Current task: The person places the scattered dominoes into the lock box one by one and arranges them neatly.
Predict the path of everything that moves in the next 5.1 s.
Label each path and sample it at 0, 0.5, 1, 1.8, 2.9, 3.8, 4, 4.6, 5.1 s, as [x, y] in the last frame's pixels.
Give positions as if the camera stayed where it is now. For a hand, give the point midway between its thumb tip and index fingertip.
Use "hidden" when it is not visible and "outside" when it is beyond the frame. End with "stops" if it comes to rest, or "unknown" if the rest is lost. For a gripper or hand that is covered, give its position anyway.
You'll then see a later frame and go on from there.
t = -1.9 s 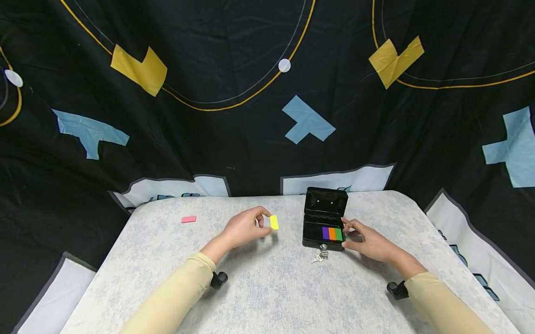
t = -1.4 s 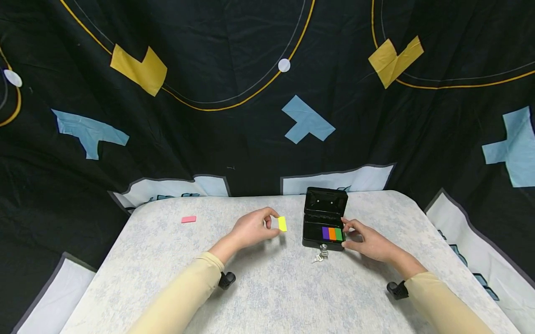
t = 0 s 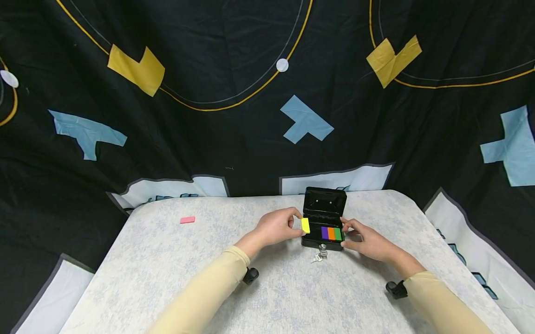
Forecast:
yellow domino: [306, 225] [308, 224] [312, 224] [317, 226] [318, 230] stops
left hand: [296, 225] [300, 225] [303, 223] [308, 226] [309, 229] stops

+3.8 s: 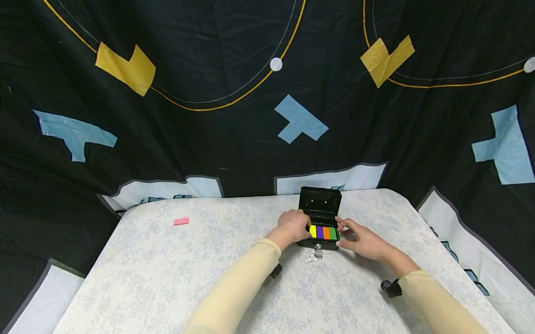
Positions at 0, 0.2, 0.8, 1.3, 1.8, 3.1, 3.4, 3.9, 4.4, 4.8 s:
left hand: [303, 230] [303, 230] [304, 230] [304, 230] [304, 230] [309, 225] [304, 221] [285, 215] [255, 217] [233, 217]

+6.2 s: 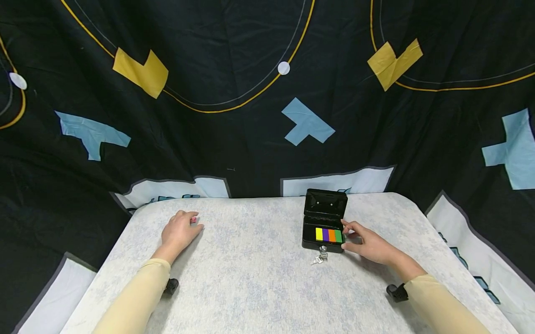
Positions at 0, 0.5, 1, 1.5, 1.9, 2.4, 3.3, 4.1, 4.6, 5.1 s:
left hand: [195, 218] [185, 219] [182, 221] [183, 221] [183, 221] [186, 221] [188, 222] stops

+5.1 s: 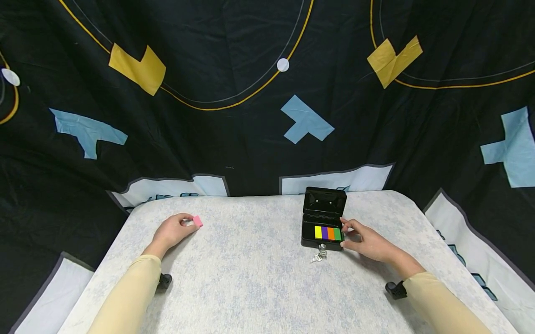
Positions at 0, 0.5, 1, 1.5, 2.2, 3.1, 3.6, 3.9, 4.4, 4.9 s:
pink domino: [198, 222] [212, 217] [233, 214] [252, 214] [278, 220] [304, 225] [311, 226] [312, 227] stops
left hand: [190, 221] [204, 216] [225, 214] [245, 214] [268, 219] [293, 223] [302, 225] [303, 227] [302, 228] [300, 230]

